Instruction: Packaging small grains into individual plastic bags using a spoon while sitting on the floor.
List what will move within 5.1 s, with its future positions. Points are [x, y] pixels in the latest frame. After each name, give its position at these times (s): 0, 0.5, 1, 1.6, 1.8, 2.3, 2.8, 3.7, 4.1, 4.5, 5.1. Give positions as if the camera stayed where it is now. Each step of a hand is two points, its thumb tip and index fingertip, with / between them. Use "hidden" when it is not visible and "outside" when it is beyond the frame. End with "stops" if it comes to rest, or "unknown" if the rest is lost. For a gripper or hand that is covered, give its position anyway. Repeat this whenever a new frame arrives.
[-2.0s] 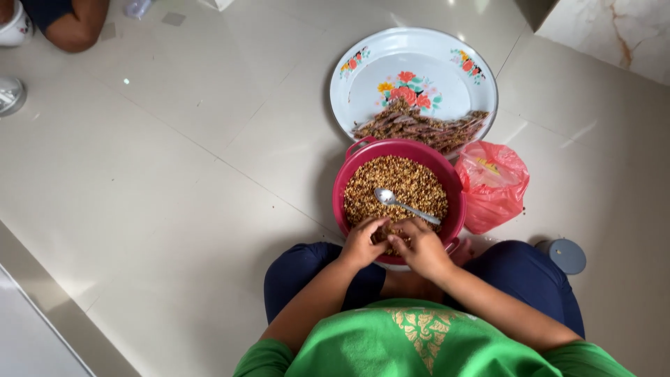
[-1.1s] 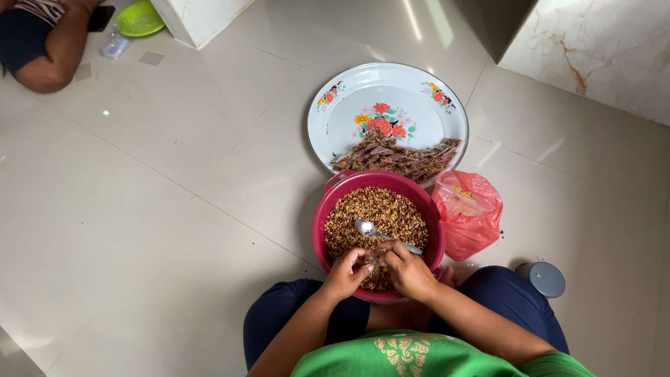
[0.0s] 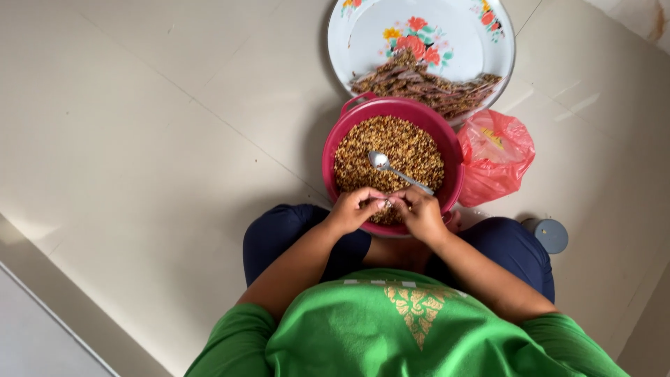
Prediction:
small clear bag of grains: [386, 209] [387, 206] [388, 207] [388, 209] [390, 208] [389, 208] [390, 206] [408, 192] [440, 160] [448, 87] outside
left hand: [385, 204]/[385, 198] [381, 200]/[383, 196] [383, 200]/[383, 197] [382, 202]/[382, 201] [382, 203]/[381, 204] [381, 201]/[381, 201] [378, 194]/[379, 195] [393, 198]/[388, 199] [419, 180]/[416, 174] [421, 154]/[414, 152] [349, 74]/[359, 65]
right hand: [391, 200]/[394, 200] [393, 199]/[396, 200] [391, 199]/[393, 200] [390, 203]/[391, 205] [389, 205]/[391, 205] [389, 202]/[391, 202] [396, 198]/[398, 200] [399, 194]/[400, 189] [440, 174]/[439, 178] [434, 154]/[434, 157] [433, 23]/[430, 13]

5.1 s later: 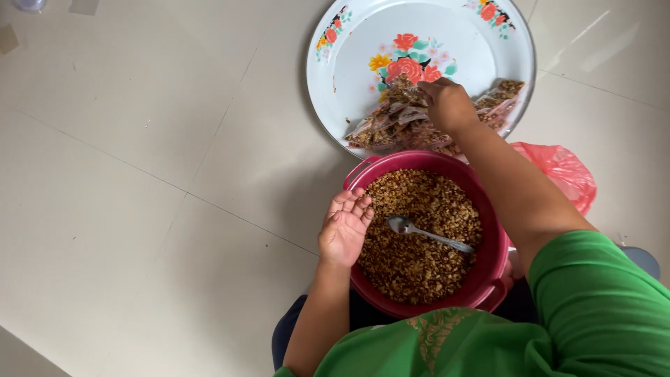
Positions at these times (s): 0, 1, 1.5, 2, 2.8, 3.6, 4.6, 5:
small clear bag of grains: [408, 92] [455, 187] hidden hidden hidden hidden hidden hidden
small clear zip bag: hidden hidden hidden hidden hidden [528, 179] [423, 262] [423, 265]
empty clear plastic bag: hidden hidden hidden hidden hidden [539, 205] [431, 312] [439, 325]
left hand: [338, 213]/[348, 193] outside unknown
right hand: [426, 99]/[420, 87] [551, 262]/[561, 262] [515, 188]/[514, 167] [530, 185]/[528, 168] [518, 182]/[525, 175] [544, 178]/[550, 180] [440, 282]/[441, 262] [432, 291]/[432, 270]

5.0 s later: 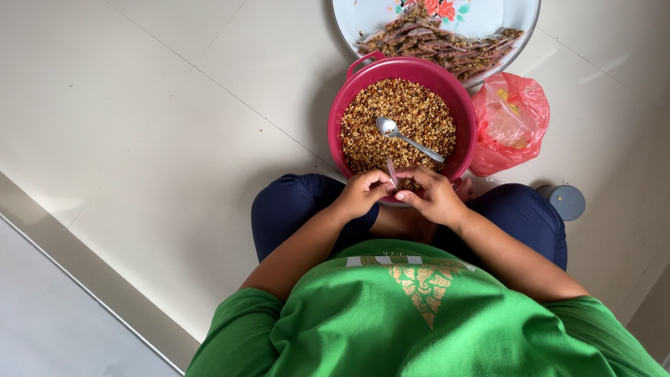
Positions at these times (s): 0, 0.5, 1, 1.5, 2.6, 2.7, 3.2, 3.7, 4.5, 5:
small clear zip bag: [392, 174] [396, 169] [382, 171] [390, 179] [380, 178] [379, 177] [388, 187] [388, 189] [390, 193] [383, 183]
empty clear plastic bag: [403, 182] [465, 132] [523, 135] stops
left hand: [395, 187]/[393, 188] [389, 184]/[389, 184] [385, 184]/[381, 181] [386, 190]/[386, 180] [389, 198]/[380, 195] [389, 196]/[383, 194] [389, 193]/[386, 190] [382, 190]/[380, 190] [396, 195]/[398, 177] [392, 184]/[396, 167]
right hand: [396, 196]/[399, 179] [487, 133]/[484, 134] [508, 133]/[519, 123] [399, 184]/[403, 178] [385, 190]/[389, 194] [387, 188]/[391, 194] [389, 187]/[392, 193] [400, 195]/[393, 189] [396, 190]/[398, 190] [396, 188]/[396, 186]

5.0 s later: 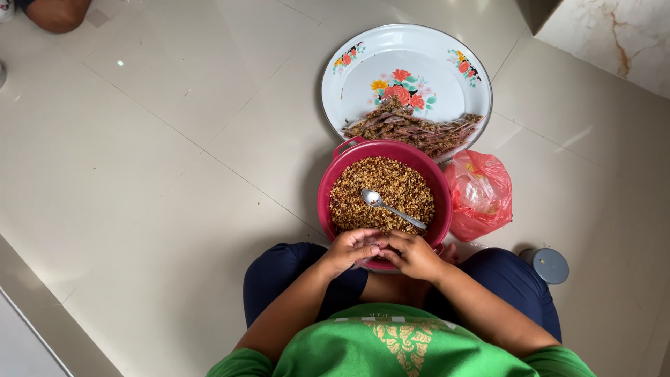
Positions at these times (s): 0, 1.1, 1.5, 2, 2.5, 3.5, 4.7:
small clear zip bag: [370, 249] [365, 245] [361, 234] [366, 236] [367, 232] [367, 232] [371, 238]
metal spoon: [392, 209] [399, 214] [403, 217] [425, 213] [422, 222] [421, 216] [398, 234]
left hand: [378, 250]/[381, 233] [382, 245]/[374, 224] [379, 239]/[367, 216] [381, 240]/[369, 215] [381, 238]/[370, 213] [383, 240]/[371, 211] [384, 244]/[380, 217]
right hand: [380, 255]/[380, 252] [427, 230]/[427, 228] [427, 228]/[429, 226] [433, 203]/[437, 202] [434, 206]/[434, 208] [433, 207]/[438, 202] [407, 229]/[405, 225]

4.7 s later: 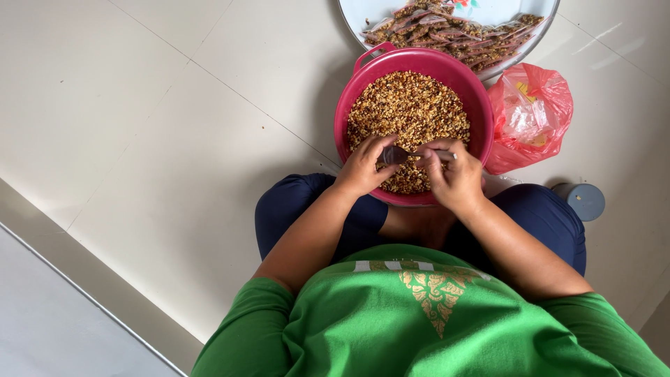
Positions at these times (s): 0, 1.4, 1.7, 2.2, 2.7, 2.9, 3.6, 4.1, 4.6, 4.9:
metal spoon: [418, 155] [446, 131] [431, 145] [460, 129] [440, 141] [437, 143] [446, 123] [426, 141] [451, 128] [454, 130]
left hand: [396, 166]/[397, 136] [391, 156]/[377, 119] [392, 158]/[376, 119] [391, 160]/[380, 125] stops
right hand: [430, 149]/[430, 144] [475, 122]/[471, 123] [453, 132]/[451, 134] [493, 118]/[492, 117] [462, 131]/[466, 125] [455, 138]/[460, 127] [473, 122]/[469, 120] [449, 134]/[443, 134] [481, 119]/[473, 119] [487, 119]/[480, 117]

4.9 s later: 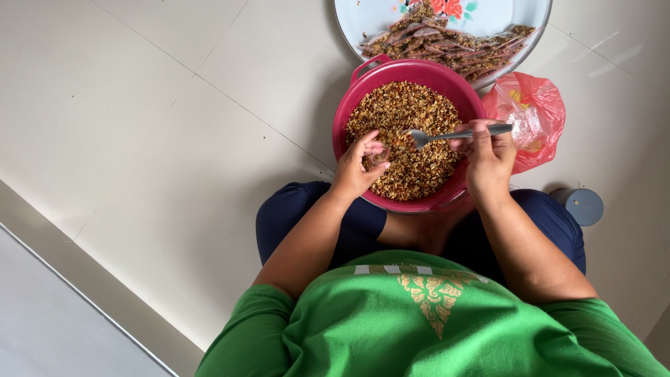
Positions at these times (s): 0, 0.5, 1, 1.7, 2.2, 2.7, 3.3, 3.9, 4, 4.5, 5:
small clear zip bag: [375, 158] [377, 159] [377, 159] [378, 159] [382, 166] [399, 149] [405, 111] [379, 98] [378, 99] [372, 90] [390, 96]
metal spoon: [451, 135] [435, 146] [425, 158] [466, 153] [397, 124] [397, 124] [397, 124] [397, 124] [397, 124] [397, 124] hidden
left hand: [387, 163]/[376, 131] [388, 166]/[380, 134] [387, 166]/[383, 135] [388, 170]/[380, 136] [391, 173]/[386, 136] [401, 169]/[396, 134] [409, 129]/[407, 111] [389, 108]/[387, 97] [387, 105]/[386, 96] [382, 96]/[381, 85] [401, 104]/[395, 92]
right hand: [483, 124]/[476, 122] [457, 138]/[454, 132] [431, 163]/[433, 148] [489, 152]/[507, 137] [394, 176]/[391, 171] [416, 151]/[416, 158] [421, 120]/[427, 107] [414, 115]/[412, 110] [410, 99]/[409, 94] [411, 89]/[409, 86] [402, 101]/[408, 84]

